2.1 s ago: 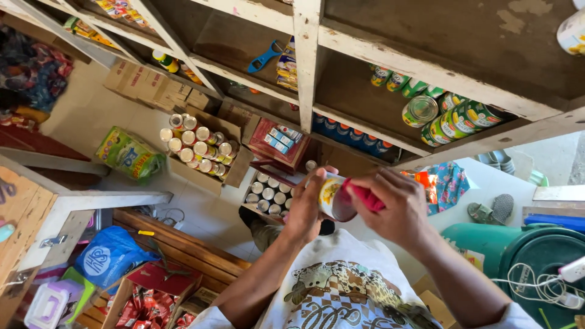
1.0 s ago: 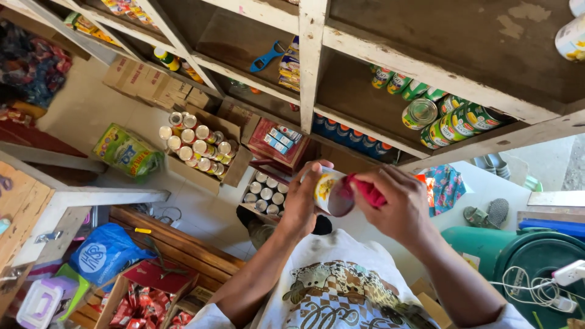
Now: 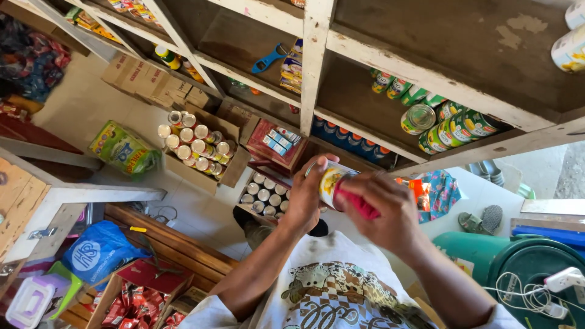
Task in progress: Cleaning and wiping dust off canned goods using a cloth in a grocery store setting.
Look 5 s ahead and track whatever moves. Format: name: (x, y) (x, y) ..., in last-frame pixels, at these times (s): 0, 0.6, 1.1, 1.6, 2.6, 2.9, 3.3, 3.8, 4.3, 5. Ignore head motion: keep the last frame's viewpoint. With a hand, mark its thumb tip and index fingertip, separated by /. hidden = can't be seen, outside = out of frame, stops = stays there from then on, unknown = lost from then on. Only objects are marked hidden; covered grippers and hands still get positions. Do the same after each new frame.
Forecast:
pink cloth: (359, 202) (365, 193) (358, 190) (360, 191) (390, 197) (374, 206) (365, 223) (378, 196) (374, 195) (364, 204)
left hand: (324, 157)/(336, 157) (323, 156)/(334, 157) (314, 154)/(330, 155) (311, 156)/(328, 155) (306, 152)/(327, 152) (304, 155)/(321, 150) (312, 157)/(326, 150) (313, 159)/(322, 150) (318, 162)/(329, 156) (323, 165)/(333, 160)
right hand: (343, 194)/(340, 187) (350, 186)/(345, 177) (346, 182)/(344, 177) (350, 184)/(346, 179) (380, 188)/(383, 182) (363, 187)/(365, 183) (348, 213)/(351, 204) (363, 186)/(370, 187) (361, 184)/(360, 176) (351, 191)/(348, 183)

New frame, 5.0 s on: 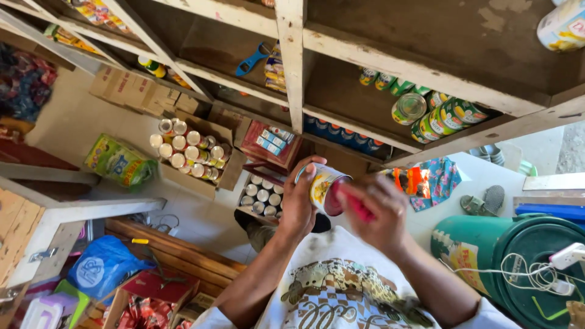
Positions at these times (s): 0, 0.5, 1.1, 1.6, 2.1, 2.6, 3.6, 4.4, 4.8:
blue, white and yellow labeled tin can: (327, 188) (329, 188) (330, 187) (329, 186) (331, 192) (328, 182) (334, 186) (315, 178) (316, 179)
pink cloth: (356, 204) (360, 200) (351, 216) (366, 199) (376, 196) (367, 199) (367, 180) (346, 203) (344, 207)
left hand: (313, 165)/(324, 159) (315, 164)/(327, 159) (311, 160)/(327, 160) (311, 161)/(326, 159) (315, 164)/(332, 161) (322, 174)/(313, 150) (330, 173)/(334, 159) (297, 164)/(313, 147) (294, 162)/(323, 149)
right hand: (342, 191)/(338, 183) (348, 191)/(344, 183) (346, 202)/(337, 197) (354, 187)/(350, 180) (364, 184)/(362, 177) (351, 196)/(351, 181) (355, 173)/(356, 160) (332, 200)/(331, 185) (329, 200)/(328, 189)

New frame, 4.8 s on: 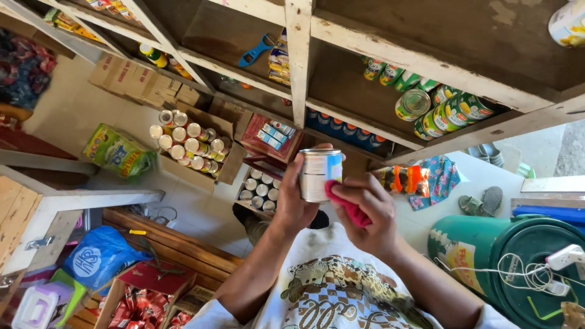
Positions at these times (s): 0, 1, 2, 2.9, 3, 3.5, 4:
pink cloth: (349, 204) (349, 199) (357, 181) (351, 194) (356, 179) (344, 177) (348, 186)
left hand: (298, 157)/(327, 144) (319, 158)/(330, 145) (315, 166)/(333, 146) (312, 160)/(324, 145) (322, 168)/(329, 153) (308, 164)/(321, 154) (306, 165)/(327, 160)
right hand: (334, 197)/(333, 186) (346, 198)/(336, 182) (352, 182)/(347, 157) (340, 199)/(336, 175) (345, 185)/(342, 158) (333, 184)/(329, 158) (336, 194)/(333, 165)

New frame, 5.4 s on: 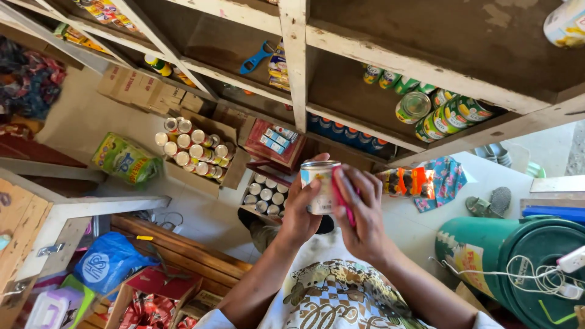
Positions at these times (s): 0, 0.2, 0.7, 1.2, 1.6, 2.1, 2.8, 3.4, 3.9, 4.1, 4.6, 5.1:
blue, white and yellow labeled tin can: (321, 186) (323, 187) (320, 188) (324, 184) (321, 182) (319, 184) (332, 192) (330, 199) (329, 194) (330, 193) (337, 184) (331, 183)
pink cloth: (343, 194) (343, 184) (365, 182) (351, 192) (340, 207) (345, 207) (367, 193) (352, 200) (353, 197) (373, 181) (367, 203) (362, 196)
left hand: (316, 183)/(324, 155) (322, 186)/(327, 155) (304, 181)/(320, 164) (313, 178)/(320, 153) (302, 171)/(316, 155) (316, 179)/(320, 161) (352, 204)/(336, 162) (353, 219)/(336, 175) (350, 218)/(342, 170) (347, 221)/(334, 163) (350, 202)/(328, 144) (345, 202)/(313, 138)
right hand: (337, 208)/(335, 172) (339, 194)/(336, 158) (366, 179)/(372, 154) (343, 200)/(342, 172) (331, 217)/(328, 192) (336, 214)/(336, 187) (360, 199)/(363, 168) (346, 211)/(333, 197) (362, 215)/(339, 196) (371, 196)/(361, 174) (360, 213)/(352, 193) (355, 202)/(345, 182)

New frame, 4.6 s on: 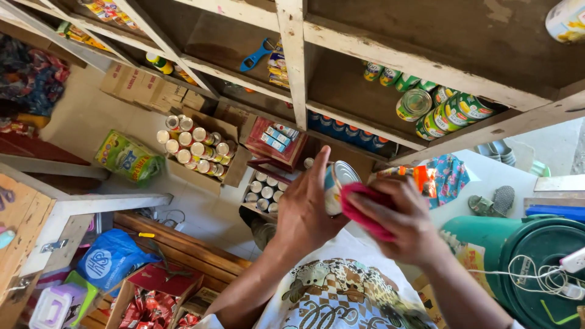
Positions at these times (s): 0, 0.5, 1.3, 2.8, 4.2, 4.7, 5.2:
blue, white and yellow labeled tin can: (336, 188) (330, 186) (335, 199) (332, 204) (321, 175) stops
pink cloth: (367, 209) (362, 201) (363, 197) (371, 186) (331, 206) (349, 198) (355, 193)
left hand: (350, 206)/(327, 147) (345, 205)/(312, 141) (338, 205)/(330, 153) (351, 229)/(335, 167) (294, 155)/(328, 170) stops
right hand: (359, 219)/(352, 198) (355, 207)/(344, 187) (355, 205)/(340, 189) (367, 181)/(361, 161) (326, 206)/(321, 199) (347, 194)/(343, 188) (351, 190)/(352, 180)

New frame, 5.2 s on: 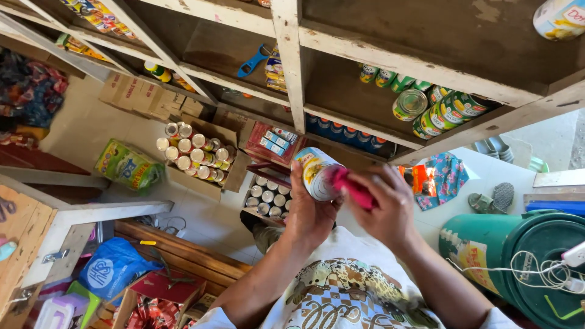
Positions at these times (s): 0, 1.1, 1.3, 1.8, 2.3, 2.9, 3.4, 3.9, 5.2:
blue, white and yellow labeled tin can: (319, 174) (321, 174) (317, 171) (327, 190) (324, 189) (321, 188) (318, 188) (322, 193) (312, 185)
pink cloth: (353, 188) (350, 187) (342, 219) (352, 190) (350, 187) (347, 173) (344, 175) (348, 172) (337, 194)
left hand: (291, 157)/(325, 166) (300, 159)/(327, 168) (306, 163)/(321, 167) (322, 183)/(333, 156) (314, 182)/(326, 159) (292, 173)/(316, 162) (314, 179)/(316, 162) (315, 189)/(320, 159) (301, 176)/(314, 157)
right hand: (349, 186)/(349, 176) (339, 186)/(341, 176) (332, 223)/(328, 209) (347, 178)/(340, 164) (343, 169)/(336, 164) (345, 162)/(341, 154) (336, 162)/(334, 156) (337, 161)/(337, 154) (327, 190)/(336, 173)

